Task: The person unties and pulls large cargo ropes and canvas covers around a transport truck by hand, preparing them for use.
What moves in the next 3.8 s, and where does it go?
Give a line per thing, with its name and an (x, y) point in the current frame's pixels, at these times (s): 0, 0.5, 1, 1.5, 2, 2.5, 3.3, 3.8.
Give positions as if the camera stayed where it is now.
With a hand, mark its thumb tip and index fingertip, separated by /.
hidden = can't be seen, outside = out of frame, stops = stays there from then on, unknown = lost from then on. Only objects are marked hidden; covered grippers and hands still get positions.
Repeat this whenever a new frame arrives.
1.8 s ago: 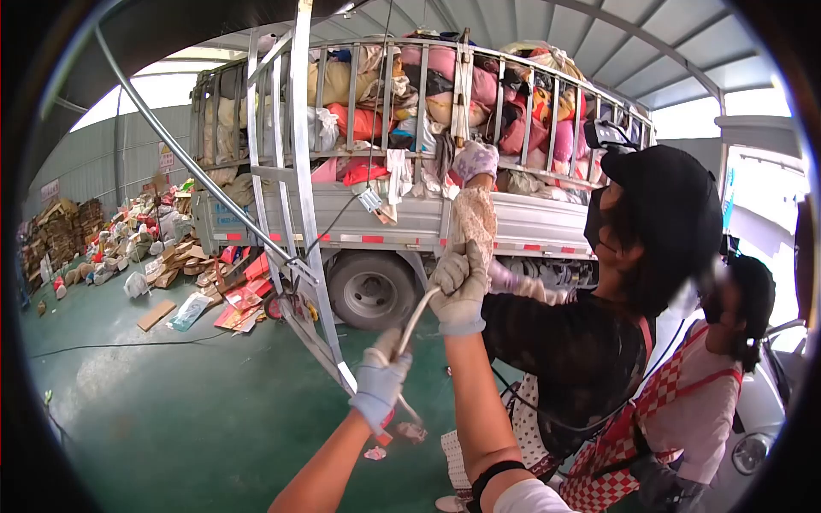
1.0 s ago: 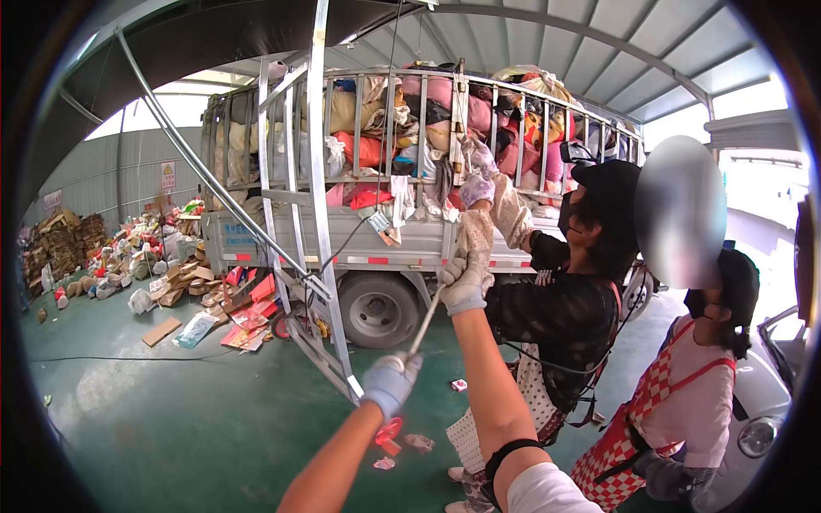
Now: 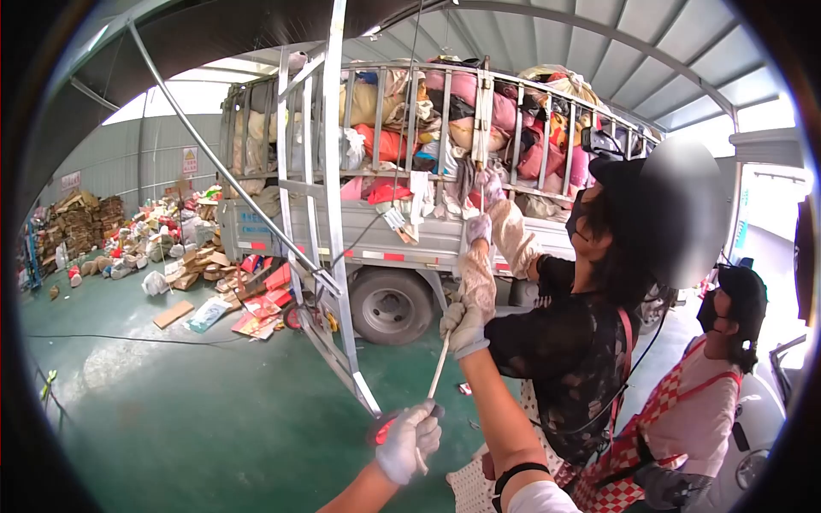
long white cargo rope: (443, 353) (508, 358) (452, 370) (519, 368) (472, 377) (519, 373) (494, 352) (450, 350)
left hand: (430, 406)/(436, 417) (462, 445)/(460, 461) (423, 417)/(433, 426) (469, 455)/(476, 463) (436, 423)/(447, 428) (478, 431)/(487, 440) (454, 411)/(465, 414) (428, 402)/(432, 402)
right hand: (465, 295)/(464, 302) (529, 287)/(529, 310) (473, 302)/(469, 304) (533, 293)/(531, 300) (485, 307)/(482, 304) (524, 299)/(521, 297) (482, 361)/(472, 359) (534, 503)/(562, 477)

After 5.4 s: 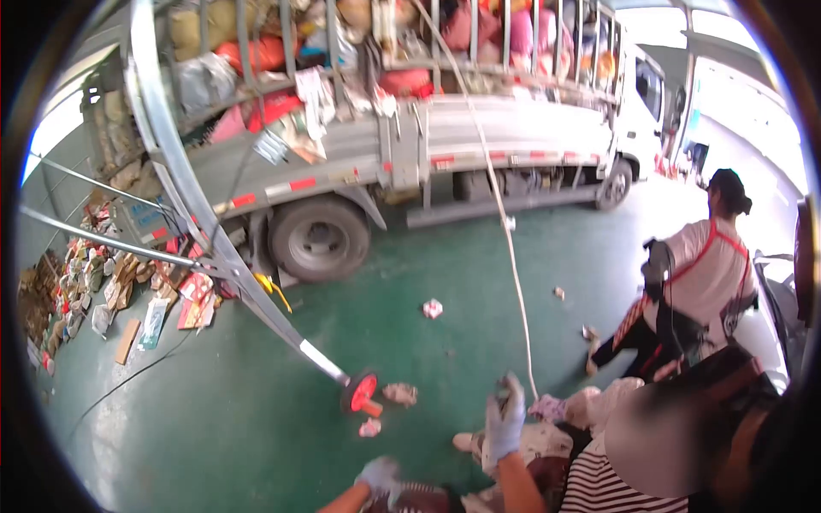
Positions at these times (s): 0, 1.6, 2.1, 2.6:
left hand: (397, 480)/(394, 473) (515, 255)/(514, 260) (550, 220)/(549, 222) (623, 205)/(619, 208)
right hand: (494, 399)/(510, 378) (585, 326)/(586, 329) (610, 253)/(607, 257) (650, 254)/(646, 258)

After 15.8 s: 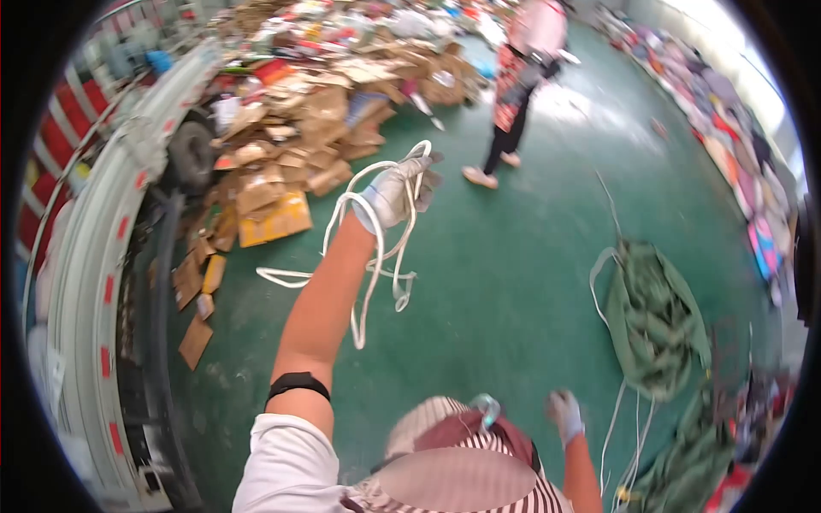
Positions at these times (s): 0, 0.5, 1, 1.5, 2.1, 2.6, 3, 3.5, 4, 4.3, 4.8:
looped white rope: (376, 237) (552, 264) (565, 207) (580, 269) (648, 260) (632, 270) (674, 250) (718, 251) (674, 196) (675, 180) (691, 183)
left hand: (428, 159)/(442, 162) (738, 143)/(733, 157) (460, 21)/(460, 34) (587, 173)/(583, 179) (634, 319)/(632, 337) (631, 334)/(619, 348) (679, 304)/(670, 316) (639, 212)/(636, 210) (620, 127)/(619, 127) (626, 106)/(627, 107) (625, 101)/(624, 102)
right hand: (554, 395)/(555, 391) (499, 309)/(496, 294) (669, 422)/(665, 416) (723, 390)/(722, 384) (657, 303)/(654, 276) (638, 256)/(630, 240) (682, 246)/(672, 247) unknown

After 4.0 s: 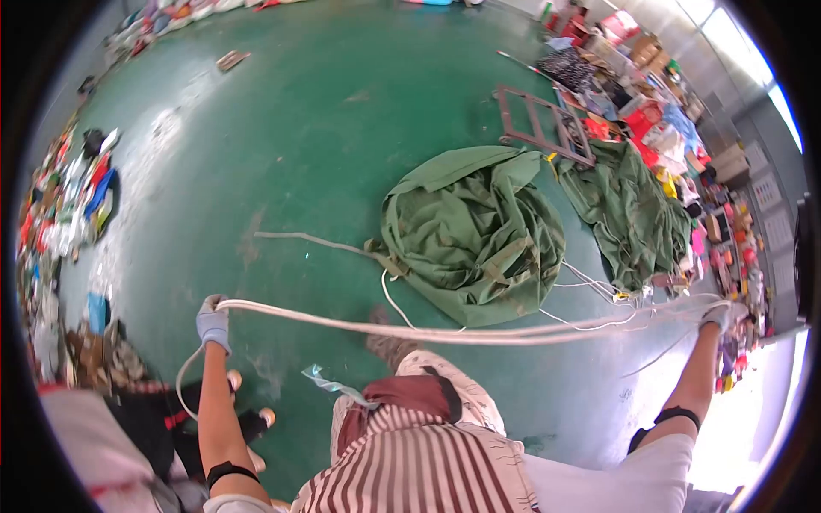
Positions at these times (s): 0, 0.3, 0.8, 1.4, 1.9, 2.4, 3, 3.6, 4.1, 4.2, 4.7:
looped white rope: (455, 336) (401, 271) (380, 152) (415, 95) (469, 55) (503, 51) (535, 111) (492, 154) (529, 145) (545, 141) (548, 124)
green canvas cover with tan straps: (471, 236) (471, 236) (471, 236) (471, 236) (471, 236) (471, 236) (471, 236) (538, 184) (546, 177) (552, 173) (572, 145)
left hand: (223, 299)/(221, 296) (174, 212)/(175, 208) (167, 153)/(168, 154) (392, 41)/(391, 44) (459, 42)/(460, 45) (504, 45)/(504, 49) (549, 92)/(544, 94) (545, 158)/(541, 149) (533, 143)/(533, 144) (533, 134)/(533, 135) (539, 94)/(538, 97)
right hand: (726, 299)/(716, 296) (657, 298)/(646, 299) (631, 216)/(618, 226) (484, 249)/(489, 266) (457, 40)/(466, 47) (499, 48)/(496, 55) (523, 86)/(522, 94) (483, 85)/(480, 91) (522, 112)/(518, 117) (537, 121)/(540, 128) (545, 111)/(542, 114)

